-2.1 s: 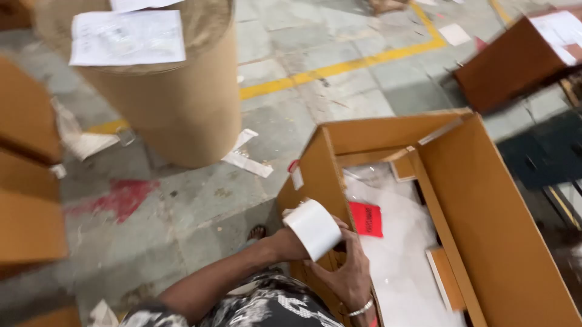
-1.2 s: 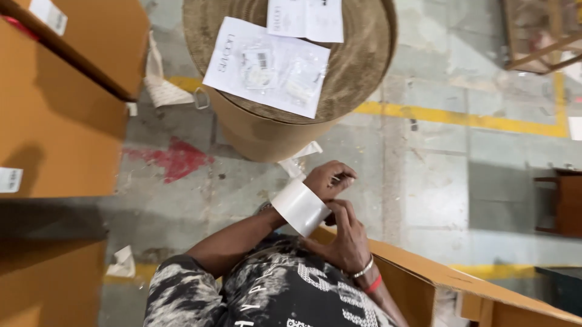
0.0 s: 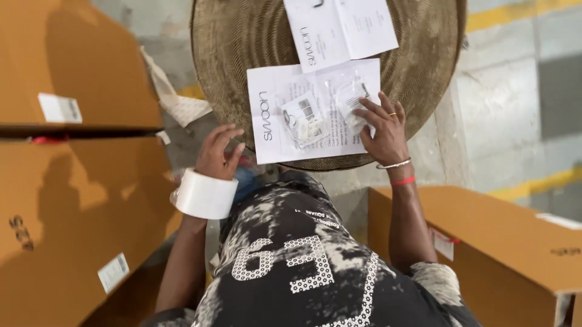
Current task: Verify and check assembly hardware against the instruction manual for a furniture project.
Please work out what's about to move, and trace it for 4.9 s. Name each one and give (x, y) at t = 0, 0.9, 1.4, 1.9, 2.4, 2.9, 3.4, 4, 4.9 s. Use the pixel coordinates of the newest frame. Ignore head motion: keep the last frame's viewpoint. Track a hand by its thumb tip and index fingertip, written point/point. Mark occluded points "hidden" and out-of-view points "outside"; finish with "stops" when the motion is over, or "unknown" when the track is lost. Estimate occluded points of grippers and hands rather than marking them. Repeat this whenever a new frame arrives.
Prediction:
black Allen key: (319, 4) (319, 4) (319, 4) (319, 4) (319, 4) (319, 5) (304, 34) (293, 20) (292, 31)
roll of clear tape: (206, 194) (190, 98) (176, 60) outside outside outside outside outside outside
left hand: (242, 146)/(239, 133) (241, 127)/(262, 110) (236, 90)/(250, 87) outside outside outside outside outside outside
right hand: (365, 129)/(357, 113) (314, 136)/(323, 121) (321, 100)/(343, 93) (329, 93)/(336, 95) outside outside (290, 14)/(295, 17) (277, 0)/outside (275, 8)/(277, 13)

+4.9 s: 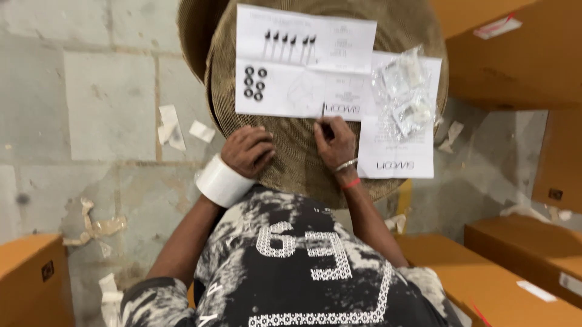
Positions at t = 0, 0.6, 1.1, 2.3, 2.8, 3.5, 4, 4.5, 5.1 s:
left hand: (274, 153)/(269, 150) (271, 152)/(269, 145) (268, 152)/(268, 144) (270, 153)/(269, 146) (269, 152)/(268, 146) (261, 140)/(238, 109) (261, 138)/(239, 108) stops
right hand: (317, 124)/(321, 124) (314, 125)/(319, 122) (314, 127)/(317, 125) (314, 127)/(318, 125) (314, 128)/(318, 124) (313, 125)/(317, 123) (310, 125)/(315, 123) (311, 126)/(314, 125) (282, 103)/(289, 83)

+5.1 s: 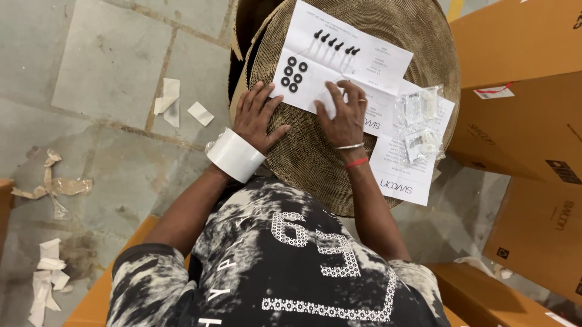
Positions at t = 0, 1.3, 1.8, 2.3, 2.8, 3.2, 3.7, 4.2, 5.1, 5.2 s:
right hand: (319, 101)/(332, 85) (297, 97)/(300, 77) (295, 109)/(298, 88) (296, 108)/(299, 86) (294, 108)/(299, 85) (283, 111)/(285, 83) (285, 110)/(287, 82) (293, 104)/(303, 74) (315, 78)/(330, 52) (316, 78)/(332, 53)

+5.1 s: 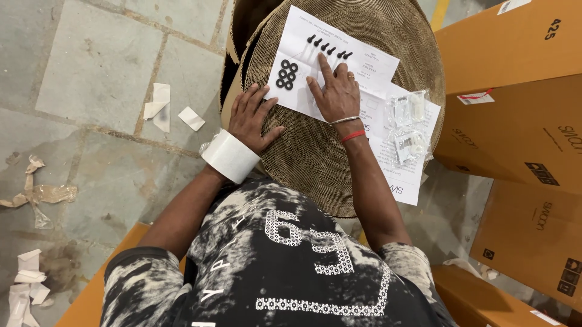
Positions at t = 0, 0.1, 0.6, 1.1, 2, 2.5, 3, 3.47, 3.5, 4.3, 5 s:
right hand: (309, 80)/(323, 55) (309, 80)/(325, 56) (317, 81)/(332, 62) (335, 71)/(347, 55) (337, 56)/(341, 54) (337, 57)/(340, 55) (345, 60)/(352, 57) (341, 60)/(346, 60) (341, 60)/(345, 61) (342, 92)/(342, 88) (341, 96)/(345, 96)

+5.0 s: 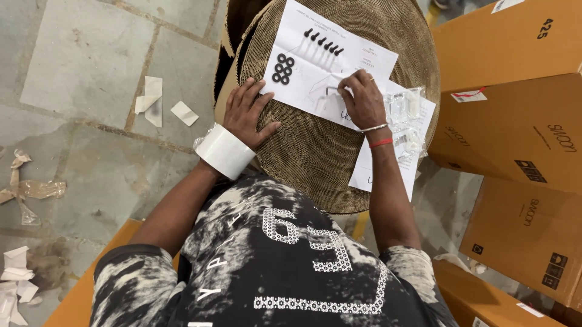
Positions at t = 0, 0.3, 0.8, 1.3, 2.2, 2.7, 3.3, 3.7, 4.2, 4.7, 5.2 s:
black Allen key: (333, 88) (324, 61) (315, 59) (316, 59) (317, 61) (317, 59) (318, 60) (320, 60) (328, 59) stops
right hand: (338, 92)/(342, 91) (330, 66)/(335, 67) (321, 65)/(326, 60) (302, 78)/(314, 57) (295, 86)/(310, 62) (294, 84)/(311, 61) (296, 83)/(312, 60) (298, 85)/(313, 59) (318, 105)/(335, 83) (410, 151)/(440, 152) (402, 146)/(421, 152)

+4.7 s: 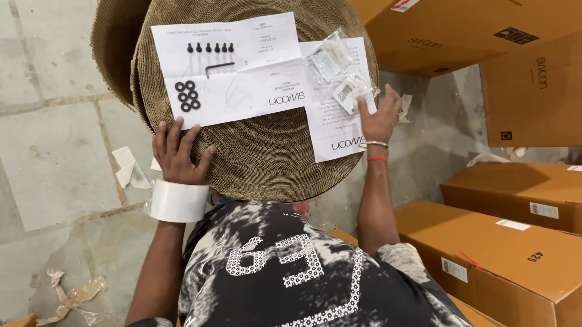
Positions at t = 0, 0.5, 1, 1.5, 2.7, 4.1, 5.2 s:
clear plastic hardware packet with barcode: (353, 94) (353, 92) (363, 95) (364, 94) (235, 143) (269, 139) (265, 142)
roll of clear tape: (178, 202) (177, 202) (177, 202) (180, 214) (201, 210) stops
left hand: (214, 148)/(197, 130) (212, 148)/(196, 130) (213, 148)/(197, 130) (215, 154)/(203, 138) (222, 145)/(231, 139) (240, 158)/(246, 149) (239, 157)/(244, 150)
right hand: (359, 99)/(387, 84) (352, 96)/(373, 92) (374, 95)/(374, 94) (377, 101)/(379, 93) (454, 322)/(459, 300) (261, 162)/(258, 154) (266, 161)/(260, 158)

